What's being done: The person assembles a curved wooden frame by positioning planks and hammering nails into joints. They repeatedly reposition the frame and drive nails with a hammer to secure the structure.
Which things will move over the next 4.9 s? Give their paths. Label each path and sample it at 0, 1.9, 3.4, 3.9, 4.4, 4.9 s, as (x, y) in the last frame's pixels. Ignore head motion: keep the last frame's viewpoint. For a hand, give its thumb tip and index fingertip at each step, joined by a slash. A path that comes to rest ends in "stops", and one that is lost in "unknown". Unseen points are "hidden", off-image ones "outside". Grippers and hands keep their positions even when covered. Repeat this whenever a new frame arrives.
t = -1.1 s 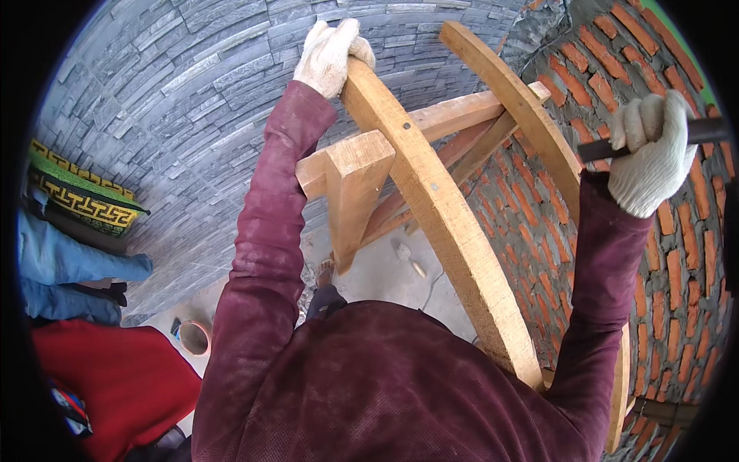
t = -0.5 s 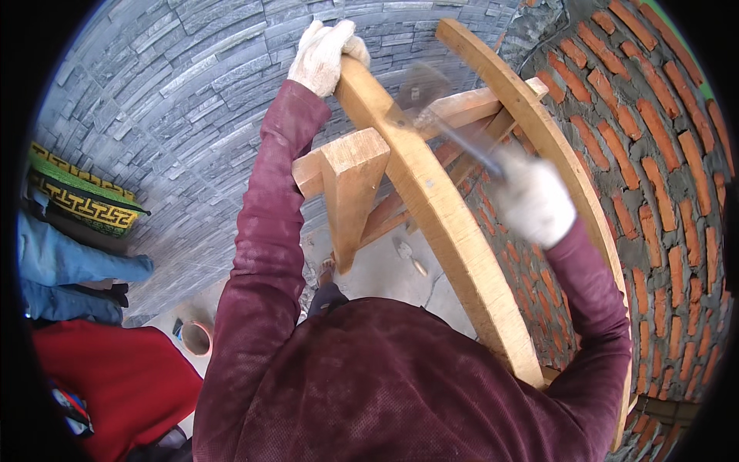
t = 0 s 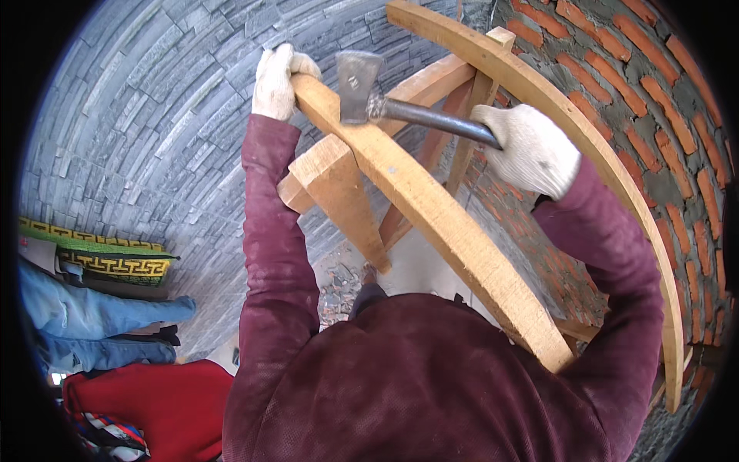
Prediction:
hatchet-style hammer with dark metal handle: (406, 112) (387, 413) (394, 461) (384, 455) (380, 458) outside
left hand: (285, 47)/(311, 70) (560, 333)/(568, 296) outside (427, 451)/(429, 447) (430, 456)/(429, 453) outside
right hand: (491, 151)/(481, 140) (366, 412)/(365, 414) (387, 461)/(381, 458) outside/(367, 458) outside/(364, 461) outside

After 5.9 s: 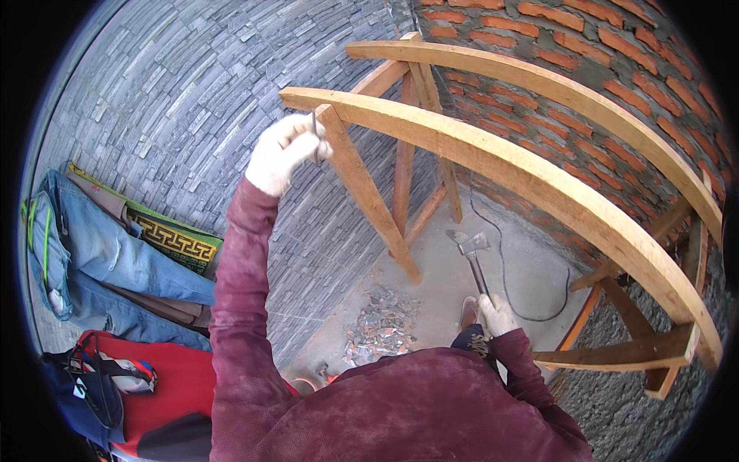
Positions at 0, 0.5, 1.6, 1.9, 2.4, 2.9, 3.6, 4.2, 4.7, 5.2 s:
hatchet-style hammer with dark metal handle: (476, 267) (462, 206) (422, 125) (418, 100) (406, 87) (423, 61) (392, 93) (387, 88) (493, 247) (512, 295)
long steel nail: (315, 127) (341, 74) (346, 82) (347, 80) (352, 80) (353, 84) (352, 86) (351, 87) hidden hidden
left hand: (319, 138)/(323, 137) (338, 81)/(338, 82) (344, 87)/(345, 92) (345, 86)/(345, 91) (352, 85)/(350, 91) (350, 89)/(347, 97) (349, 92)/(346, 97) (347, 90)/(344, 95) (302, 153)/(271, 147) (374, 192)/(362, 188)
right hand: (483, 297)/(480, 304) (471, 238)/(474, 240) (434, 150)/(427, 159) (433, 123)/(420, 134) (423, 106)/(413, 121) (427, 86)/(421, 98) (411, 109)/(415, 116) (406, 106)/(411, 114) (493, 266)/(497, 275) (509, 333)/(517, 337)

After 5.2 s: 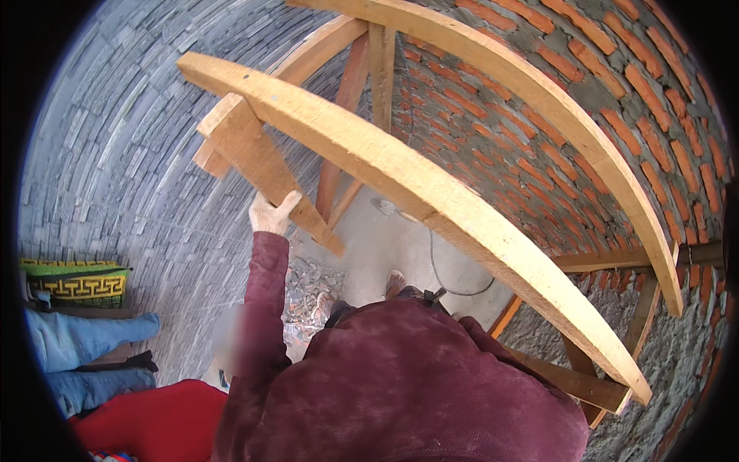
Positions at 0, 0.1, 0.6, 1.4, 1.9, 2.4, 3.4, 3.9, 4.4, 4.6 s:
hatchet-style hammer with dark metal handle: (443, 285) (446, 293) (454, 285) (418, 313) (432, 281) (421, 278) (407, 171) (336, 136) (338, 158) (370, 168)
left hand: (296, 194)/(280, 185) (295, 194)/(282, 184) (280, 218)/(263, 210) (276, 219)/(259, 196) unknown
right hand: (441, 321)/(448, 323) (444, 308)/(450, 311) (451, 299)/(456, 303) (424, 323)/(431, 329) (439, 296)/(443, 296) (427, 288)/(431, 291) (412, 190)/(410, 184) (350, 155)/(350, 153) (350, 170)/(344, 162) (384, 181)/(387, 181)

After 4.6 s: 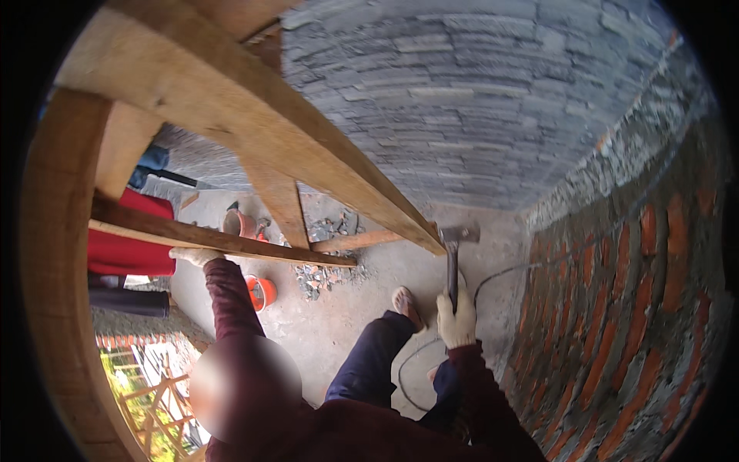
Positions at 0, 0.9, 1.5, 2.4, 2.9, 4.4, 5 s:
hatchet-style hammer with dark metal handle: (453, 266) (320, 256) (180, 239) (114, 189) (101, 171) (122, 155) (137, 192)
left hand: (168, 251)/(187, 221) (221, 270)/(214, 275) outside (90, 204)/(86, 172) (88, 204)/(89, 198) (102, 237)/(90, 207) (101, 243)/(91, 206)
right hand: (441, 298)/(446, 299) (370, 291)/(376, 286) (215, 291)/(220, 271) (125, 236)/(142, 228) (107, 234)/(129, 222) (118, 222)/(140, 218) (148, 233)/(169, 237)

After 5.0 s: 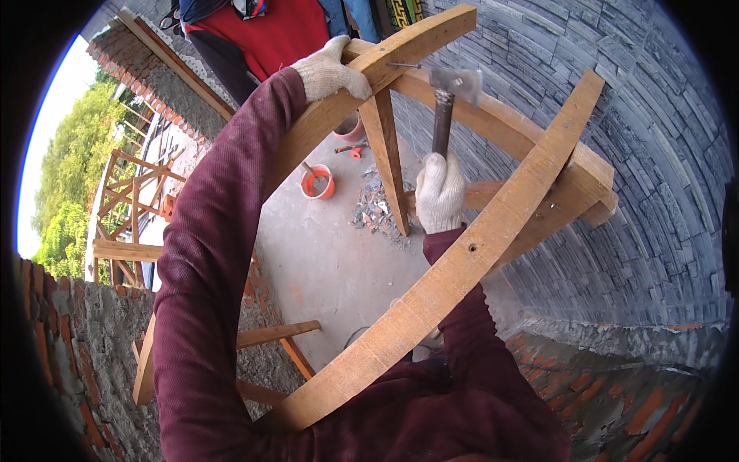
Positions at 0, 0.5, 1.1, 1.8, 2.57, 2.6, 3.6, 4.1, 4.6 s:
hatchet-style hammer with dark metal handle: (443, 119) (470, 116) (547, 145) (452, 119) (426, 122) (430, 124) (527, 128) (547, 127) (553, 148)
left hand: (367, 91)/(356, 43) (367, 91)/(353, 37) (366, 88)/(353, 40) (361, 90)/(349, 41) (359, 95)/(348, 48) (356, 95)/(347, 50) (370, 92)/(359, 37) (372, 89)/(375, 49) (374, 86)/(379, 43)
right hand: (435, 152)/(430, 159) (444, 154)/(433, 152) (487, 156)/(459, 149) (437, 148)/(430, 155) (435, 156)/(429, 166) (423, 158)/(420, 169) (481, 150)/(455, 158) (494, 137)/(465, 143) (488, 150)/(464, 150)

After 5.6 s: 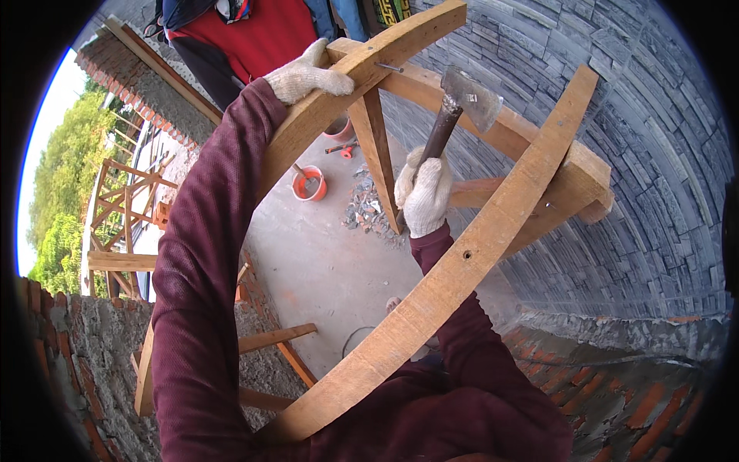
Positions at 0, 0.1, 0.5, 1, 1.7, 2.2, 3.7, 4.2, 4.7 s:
hatchet-style hammer with dark metal handle: (445, 127) (440, 126) (547, 148) (404, 116) (413, 112) (469, 124) (420, 117) (430, 122) (398, 123)
left hand: (346, 86)/(341, 45) (349, 85)/(349, 50) (344, 86)/(350, 52) (341, 86)/(345, 50) (347, 87)/(345, 47) (349, 88)/(342, 49) (342, 87)/(338, 46) (352, 85)/(367, 55) (346, 53)/(342, 47)
right hand: (430, 157)/(410, 159) (426, 153)/(404, 157) (488, 151)/(442, 148) (395, 142)/(386, 154) (409, 145)/(401, 151) (431, 153)/(415, 160) (406, 152)/(398, 158) (409, 153)/(399, 158) (401, 154)/(396, 171)

